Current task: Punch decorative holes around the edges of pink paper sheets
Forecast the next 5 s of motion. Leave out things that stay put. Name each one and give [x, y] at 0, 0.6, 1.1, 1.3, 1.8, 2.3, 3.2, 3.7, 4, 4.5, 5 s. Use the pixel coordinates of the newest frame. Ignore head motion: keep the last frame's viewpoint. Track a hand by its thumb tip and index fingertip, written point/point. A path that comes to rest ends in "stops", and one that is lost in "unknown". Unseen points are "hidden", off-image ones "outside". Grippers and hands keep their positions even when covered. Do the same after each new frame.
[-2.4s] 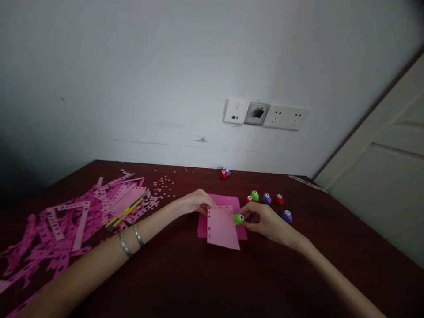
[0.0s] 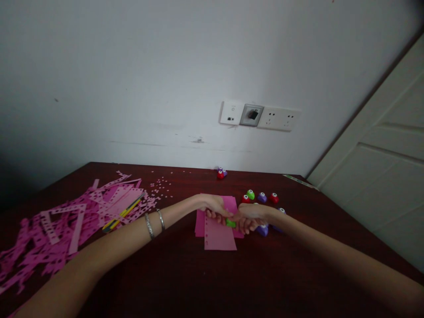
green craft punch: [231, 223] [231, 223] [230, 221] [230, 221] [239, 219] [265, 253] [270, 257] stops
red craft punch: [220, 176] [220, 176] [220, 176] [220, 176] [220, 176] [220, 176] [220, 174] [220, 173] [219, 173] [218, 185] [219, 209]
left hand: [236, 221]/[224, 223] [234, 217]/[222, 223] [223, 234]/[221, 213] [220, 237]/[220, 216] [216, 233]/[215, 212] [215, 230]/[213, 211] [223, 178]/[218, 174] [224, 179]/[218, 174] [223, 177]/[218, 174] [223, 192]/[216, 187] [226, 217]/[216, 209]
right hand: [228, 218]/[238, 229] [228, 220]/[238, 228] [234, 220]/[235, 214] [234, 226]/[230, 215] [240, 222]/[238, 219] [271, 259]/[265, 255] [268, 249]/[266, 252] [267, 244]/[263, 248] [264, 236]/[260, 237] [245, 204]/[241, 205] [226, 213]/[226, 209]

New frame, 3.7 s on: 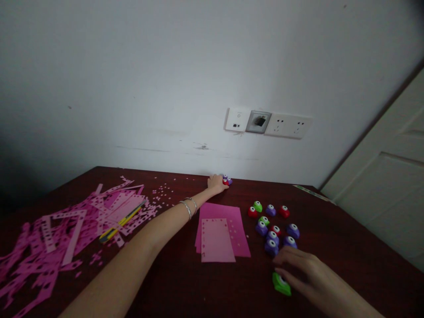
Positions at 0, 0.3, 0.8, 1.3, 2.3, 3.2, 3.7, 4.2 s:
light pink paper sheet: [217, 239] [217, 239] [217, 239] [217, 239] [217, 239] [217, 238] [218, 229] [219, 230]
red craft punch: [225, 181] [224, 181] [222, 196] [223, 224] [245, 222] [245, 229] [239, 228] [237, 230]
left hand: [229, 187]/[223, 182] [228, 186]/[222, 182] [227, 203]/[221, 197] [230, 233]/[220, 222] [207, 225]/[203, 219] [208, 221]/[208, 222] [208, 215]/[207, 215] [209, 216]/[208, 215]
right hand: [278, 268]/[273, 272] [275, 258]/[269, 259] [252, 220]/[247, 220] [231, 228]/[231, 223] [244, 226]/[243, 224] [248, 234]/[245, 231] [243, 232]/[238, 228] [241, 233]/[237, 230]

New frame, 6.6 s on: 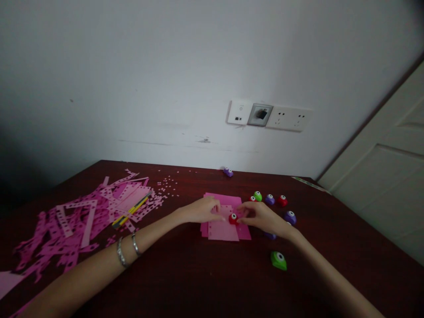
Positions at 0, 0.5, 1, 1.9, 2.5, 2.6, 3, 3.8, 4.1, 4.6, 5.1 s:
red craft punch: [233, 219] [234, 219] [235, 221] [234, 221] [234, 220] [234, 220] [234, 219] [235, 216] [240, 213] [254, 190] [259, 185]
left hand: [225, 220]/[219, 214] [237, 204]/[223, 211] [239, 223]/[226, 224] [237, 224]/[227, 222] [230, 222]/[219, 216] [227, 225]/[217, 218] [224, 229]/[216, 220] stops
right hand: [237, 220]/[236, 215] [232, 214]/[246, 224] [232, 222]/[244, 230] [229, 219]/[239, 226] [235, 213]/[246, 223] [237, 214]/[245, 220] [240, 225]/[235, 218] [241, 221]/[238, 217] [244, 217]/[242, 214] [255, 193]/[256, 192] [259, 187]/[260, 187]

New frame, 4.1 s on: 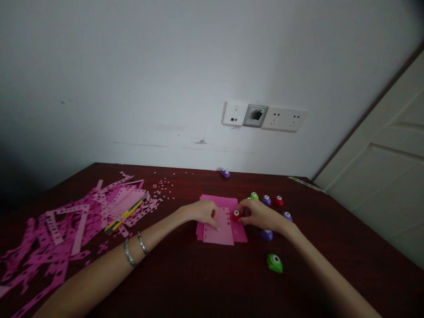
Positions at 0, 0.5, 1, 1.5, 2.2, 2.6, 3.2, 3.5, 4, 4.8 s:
red craft punch: [236, 216] [250, 191] [255, 186] stops
purple craft punch: [223, 173] [223, 173] [223, 173] [223, 173] [223, 171] [224, 168] [219, 196] [221, 210] [227, 223] [247, 217]
left hand: [219, 231]/[212, 222] [218, 231]/[212, 222] [218, 232]/[211, 223] [216, 184]/[214, 185] [224, 173]/[221, 174] [226, 170]/[222, 171] [220, 201]/[219, 198] [222, 217]/[222, 213] [228, 233]/[228, 228] [212, 216]/[210, 210]
right hand: [240, 219]/[238, 216] [251, 194]/[252, 193] [255, 188]/[257, 188] [263, 187]/[261, 189] [260, 193]/[257, 196] [260, 192]/[258, 196] [258, 191]/[255, 195] [244, 202]/[241, 202] [232, 230]/[226, 220] [251, 221]/[246, 217]

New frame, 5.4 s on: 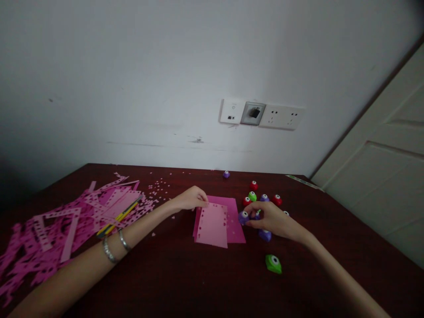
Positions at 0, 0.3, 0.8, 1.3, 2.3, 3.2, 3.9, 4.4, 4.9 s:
purple craft punch: [243, 217] [239, 216] [236, 219] [235, 221] [231, 226] stops
left hand: [209, 206]/[208, 207] [208, 201]/[206, 201] [209, 202]/[208, 202] [208, 202]/[208, 202] [218, 225]/[212, 215] [217, 220]/[214, 225] [228, 217]/[219, 224] [234, 226]/[224, 230] [234, 223]/[223, 229]
right hand: [247, 222]/[243, 218] [243, 222]/[239, 217] [240, 224]/[236, 219] [239, 225]/[235, 219] [238, 231]/[230, 222] [229, 219]/[235, 228] [227, 222]/[239, 235] unknown

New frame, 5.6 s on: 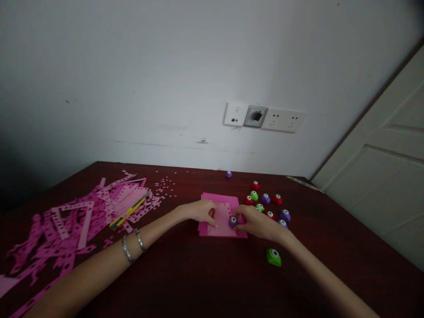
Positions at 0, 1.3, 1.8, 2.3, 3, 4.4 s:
purple craft punch: [233, 222] [240, 185] stops
purple craft punch: [229, 175] [229, 175] [229, 175] [229, 174] [223, 161] [240, 215]
left hand: [216, 228]/[214, 220] [215, 228]/[214, 221] [225, 179]/[220, 176] [231, 178]/[225, 174] [225, 165]/[220, 165] [226, 223]/[221, 213]
right hand: [237, 228]/[232, 219] [241, 187]/[241, 184] [256, 195]/[254, 197] [257, 202]/[256, 207] [258, 201]/[255, 205] [244, 221]/[242, 215]

